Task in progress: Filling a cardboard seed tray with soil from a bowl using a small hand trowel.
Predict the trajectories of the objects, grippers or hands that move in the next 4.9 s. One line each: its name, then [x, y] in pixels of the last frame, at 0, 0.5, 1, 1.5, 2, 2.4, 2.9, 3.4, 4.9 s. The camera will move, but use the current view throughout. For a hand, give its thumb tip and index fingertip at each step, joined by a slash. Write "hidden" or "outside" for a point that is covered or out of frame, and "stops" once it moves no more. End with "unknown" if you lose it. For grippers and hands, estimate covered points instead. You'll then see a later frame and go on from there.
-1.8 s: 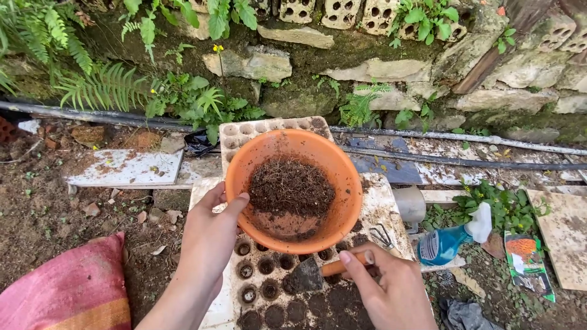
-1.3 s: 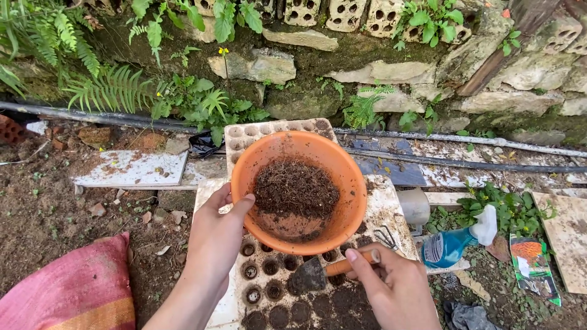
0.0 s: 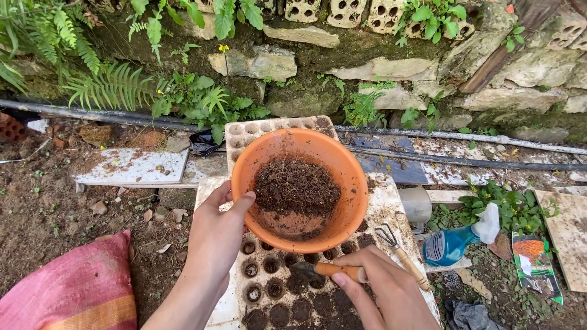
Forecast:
orange plastic bowl of soil: [300, 191] [300, 190] [300, 191] [299, 190] [299, 190] [300, 190] [299, 192] [299, 192] [320, 200]
small wooden-handled trowel: [323, 270] [322, 273] [322, 276] [323, 274] [324, 273] [322, 276] [325, 272] [343, 272] [381, 201]
left hand: [250, 195]/[237, 181] [252, 195]/[236, 181] [251, 196]/[238, 181] [252, 193]/[239, 181] [251, 193]/[240, 180] [251, 195]/[244, 182] [249, 195]/[231, 184] [242, 208]/[240, 196] [267, 211]/[258, 194]
right hand: [339, 270]/[334, 265] [334, 268]/[319, 269] [330, 271]/[318, 274] [332, 269]/[321, 271] [330, 267]/[324, 270] [331, 269]/[321, 275] [334, 266]/[325, 270] [376, 264]/[366, 261] [403, 204]/[399, 200]

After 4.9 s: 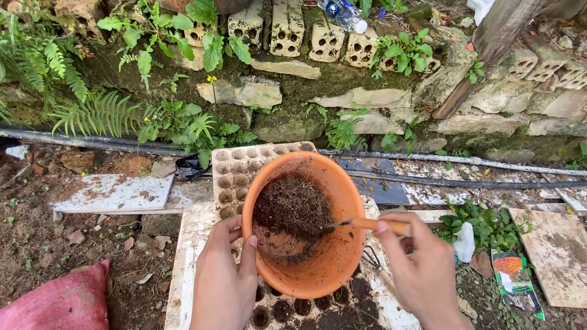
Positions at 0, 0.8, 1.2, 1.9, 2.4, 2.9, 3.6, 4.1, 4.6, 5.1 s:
orange plastic bowl of soil: [304, 225] [298, 220] [303, 222] [308, 223] [308, 224] [308, 226] [310, 226] [309, 230] [313, 238] [315, 241]
small wooden-handled trowel: [360, 224] [348, 237] [344, 239] [334, 254] [343, 243] [333, 253] [336, 248] [318, 267] [325, 270] [332, 271]
left hand: [252, 237]/[243, 221] [247, 235]/[237, 220] [255, 235]/[243, 220] [258, 238]/[253, 221] [261, 238]/[256, 222] [263, 238]/[257, 222] [264, 242]/[258, 221] [262, 258]/[259, 244] [283, 278]/[275, 260] [292, 285]/[281, 269]
right hand: [381, 227]/[378, 222] [366, 237]/[357, 240] [353, 247]/[355, 250] [357, 259]/[353, 264] [370, 248]/[366, 254] [352, 260]/[352, 265] [360, 253]/[351, 257] [344, 273]/[336, 277] [353, 269]/[342, 280] [343, 275]/[338, 276]

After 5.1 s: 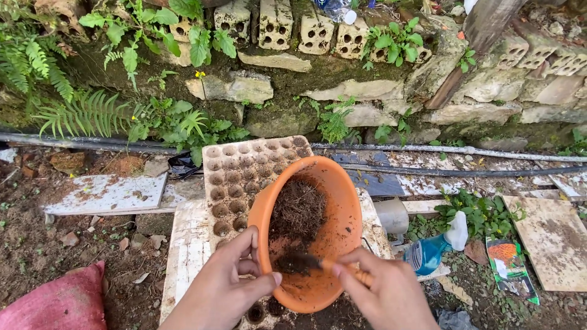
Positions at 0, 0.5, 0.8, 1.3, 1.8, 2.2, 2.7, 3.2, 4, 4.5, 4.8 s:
orange plastic bowl of soil: [307, 234] [307, 233] [309, 233] [306, 232] [303, 230] [302, 227] [299, 221] [308, 231] [308, 233] [295, 229] [285, 228]
small wooden-handled trowel: [326, 264] [326, 259] [322, 267] [326, 253] [345, 255] [352, 257] [347, 254] [348, 269] [332, 257] [345, 259] [342, 257]
blue spray bottle with white nozzle: [433, 249] [433, 249] [433, 249] [433, 249] [433, 249] [433, 249] [435, 244] [485, 283] [371, 300] [527, 306] [461, 272]
left hand: [284, 279]/[273, 263] [279, 273]/[272, 251] [280, 275]/[274, 256] [277, 270]/[274, 226] [269, 265]/[261, 247] [270, 263]/[252, 251] [265, 258]/[243, 242] [272, 266]/[263, 250] [272, 266]/[258, 252] [257, 264]/[249, 246] [249, 261]/[234, 244]
right hand: [336, 267]/[332, 269] [336, 268]/[334, 264] [329, 275]/[337, 276] [333, 263]/[337, 263] [353, 254]/[363, 235] [497, 256]/[506, 231] [444, 226]/[452, 227] [428, 236]/[426, 220] [318, 273]/[323, 246] [476, 243]/[481, 231] [461, 250]/[470, 264]

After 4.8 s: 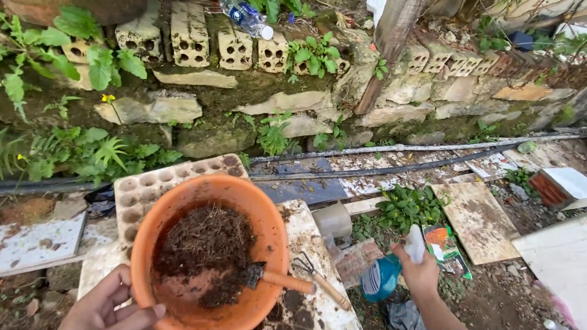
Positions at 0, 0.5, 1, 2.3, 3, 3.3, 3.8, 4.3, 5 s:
orange plastic bowl of soil: [210, 259] [216, 254] [223, 254] [225, 262] [225, 261] [228, 263] [231, 263] [228, 262] [182, 253]
small wooden-handled trowel: [274, 279] [275, 278] [273, 279] [232, 301] [267, 280] [255, 299] [231, 296] [245, 293] [269, 317]
blue spray bottle with white nozzle: [390, 270] [369, 251] stops
left hand: [167, 306]/[146, 290] [173, 303]/[155, 287] [186, 305]/[172, 289] [189, 311]/[178, 297] [196, 307]/[178, 301] [213, 312]/[185, 309] [229, 315]/[195, 313] [221, 313]/[200, 309] [125, 298]/[124, 292]
right hand: [393, 246]/[402, 257] [367, 233]/[398, 228] outside/[294, 251] [246, 317]/[229, 297] [278, 285]/[271, 276] [262, 295]/[253, 292] [241, 287]/[225, 287] [265, 284]/[243, 289] [283, 315]/[304, 288]

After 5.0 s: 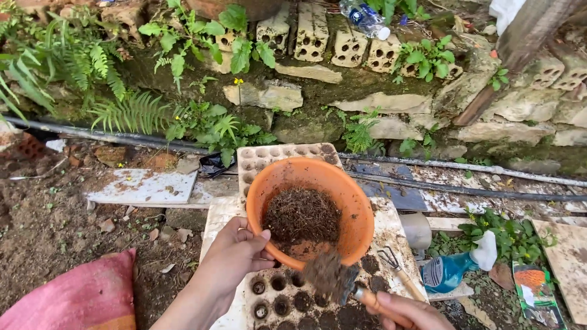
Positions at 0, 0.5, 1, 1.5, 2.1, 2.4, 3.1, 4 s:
small wooden-handled trowel: [360, 293] [330, 309] [320, 287] [309, 287] [308, 302] [310, 295] [309, 299] [340, 294]
left hand: [266, 238]/[266, 233] [258, 218]/[252, 220] [258, 216]/[252, 222] [252, 220]/[253, 214] [255, 214]/[255, 215] stops
right hand: [381, 294]/[395, 279] [342, 307]/[343, 314] [336, 285]/[335, 278] [318, 279]/[319, 278] [320, 289]/[319, 291] [324, 287]/[324, 285] [322, 294]/[326, 290] [357, 279]/[357, 281]

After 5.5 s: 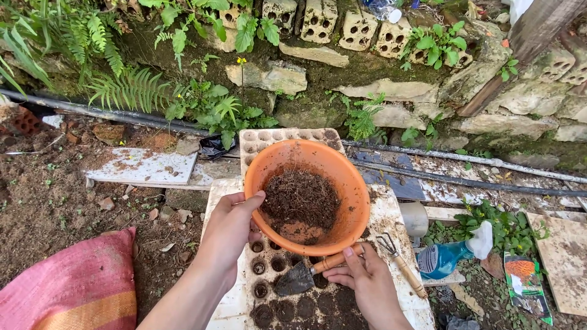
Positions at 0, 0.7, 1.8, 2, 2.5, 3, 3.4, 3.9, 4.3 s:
small wooden-handled trowel: [317, 268] [326, 295] [312, 293] [321, 279] [317, 275] [320, 288] [320, 285] [321, 270] [314, 286]
right hand: [348, 253]/[340, 252] [351, 276]/[347, 281] [336, 284]/[333, 285] [343, 269]/[339, 270] [344, 264]/[338, 261] [342, 267]/[335, 272] [343, 270]/[338, 272] [349, 255]/[347, 260] [318, 275]/[316, 282]

